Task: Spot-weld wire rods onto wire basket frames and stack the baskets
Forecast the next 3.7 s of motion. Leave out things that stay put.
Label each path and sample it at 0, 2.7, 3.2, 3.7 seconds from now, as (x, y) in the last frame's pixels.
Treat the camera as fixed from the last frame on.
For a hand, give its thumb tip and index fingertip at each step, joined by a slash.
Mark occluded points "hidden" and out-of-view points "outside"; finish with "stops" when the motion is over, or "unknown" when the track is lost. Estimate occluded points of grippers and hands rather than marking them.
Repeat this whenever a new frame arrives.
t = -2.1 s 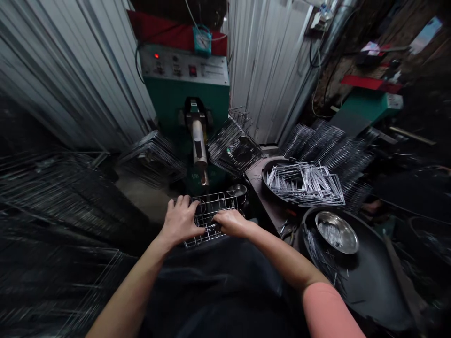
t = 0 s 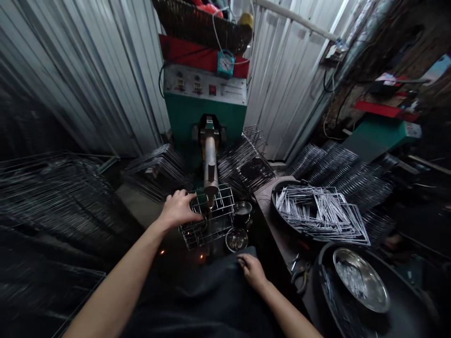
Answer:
wire basket: (207, 216) (205, 215) (188, 269) (113, 301)
left hand: (200, 217)/(196, 196) (202, 194)/(204, 198) (130, 285)/(138, 287) unknown
right hand: (240, 258)/(234, 256) (220, 189)/(220, 191) (224, 225)/(226, 231) (195, 244)/(201, 250)

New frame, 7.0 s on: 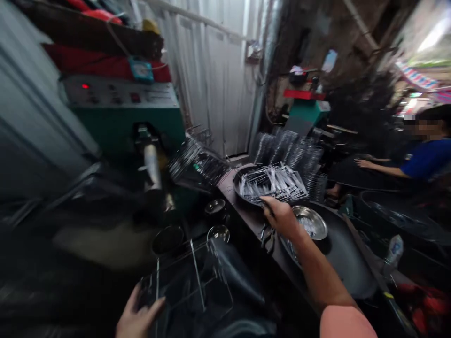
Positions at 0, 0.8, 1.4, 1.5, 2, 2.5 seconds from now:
wire basket: (185, 286) (186, 299) stops
left hand: (163, 291)/(142, 282) (145, 306)/(143, 299) (141, 308)/(138, 299) (140, 310)/(138, 299) (140, 310)/(140, 297) (145, 310)/(143, 298)
right hand: (265, 208)/(258, 200) (223, 271)/(220, 263) (217, 268)/(213, 258) (216, 268)/(213, 258) (216, 267)/(214, 256) (219, 271)/(213, 258)

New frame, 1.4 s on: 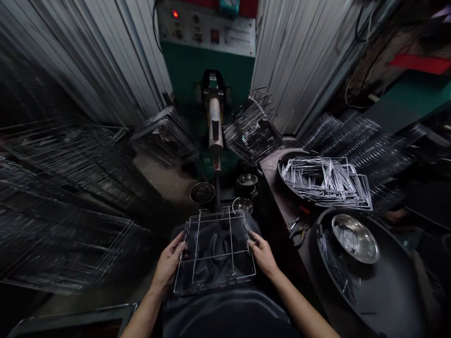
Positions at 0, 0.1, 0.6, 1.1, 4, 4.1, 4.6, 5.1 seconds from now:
wire basket: (215, 251) (215, 250) (216, 250) (216, 249) (218, 240) (216, 246) stops
right hand: (248, 240)/(245, 230) (247, 239)/(245, 229) (248, 239)/(247, 228) (248, 243)/(244, 229) (258, 236)/(252, 219) (253, 234)/(249, 220) (245, 237)/(245, 220) (244, 236)/(245, 218)

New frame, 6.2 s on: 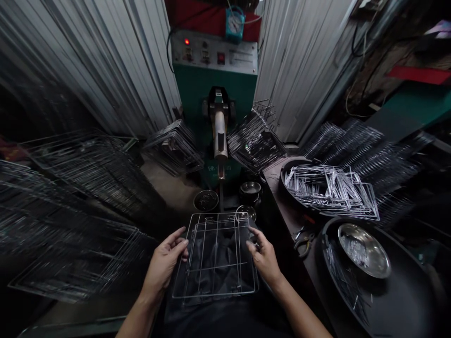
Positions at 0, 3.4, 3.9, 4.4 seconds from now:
right hand: (248, 242)/(246, 230) (281, 168)/(279, 168) (302, 147)/(297, 141) unknown

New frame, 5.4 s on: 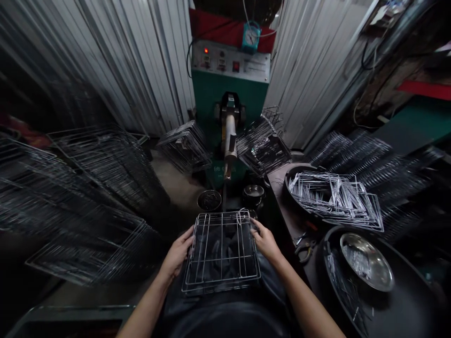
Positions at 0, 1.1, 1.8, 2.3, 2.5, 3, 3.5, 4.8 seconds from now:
wire basket: (222, 251) (222, 251) (223, 249) (225, 253) (222, 261) (217, 234) (213, 261) (177, 213)
left hand: (199, 236)/(196, 226) (198, 243)/(197, 234) (195, 219)/(197, 221) (202, 226)/(204, 228) (195, 233)/(196, 230) (173, 242)/(189, 238) (170, 270)/(189, 261) (137, 230)/(122, 195)
right hand: (251, 229)/(247, 218) (251, 238)/(249, 226) (260, 223)/(258, 219) (266, 224)/(266, 222) (264, 226)/(263, 222) (241, 266)/(241, 262) (247, 291)/(246, 287) (266, 250)/(267, 239)

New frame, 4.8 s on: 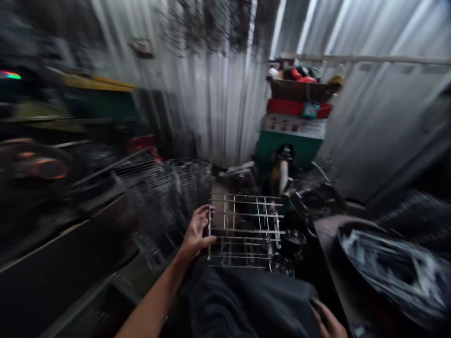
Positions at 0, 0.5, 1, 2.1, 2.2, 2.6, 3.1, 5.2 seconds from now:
wire basket: (243, 232) (251, 241) (253, 236) (252, 230) (253, 230) (253, 228) (253, 224) (272, 250)
left hand: (219, 236)/(213, 208) (265, 253)/(272, 231) (263, 244)/(269, 224) (262, 233)/(268, 216) (262, 232)/(269, 215) (264, 228)/(270, 213) (267, 224)/(271, 208) (264, 250)/(259, 226)
right hand: (311, 312)/(313, 299) (275, 251)/(279, 250) (271, 252)/(269, 243) (271, 237)/(268, 233) (271, 236)/(269, 233) (273, 232)/(269, 228) (278, 243)/(278, 234) (356, 337)/(348, 330)

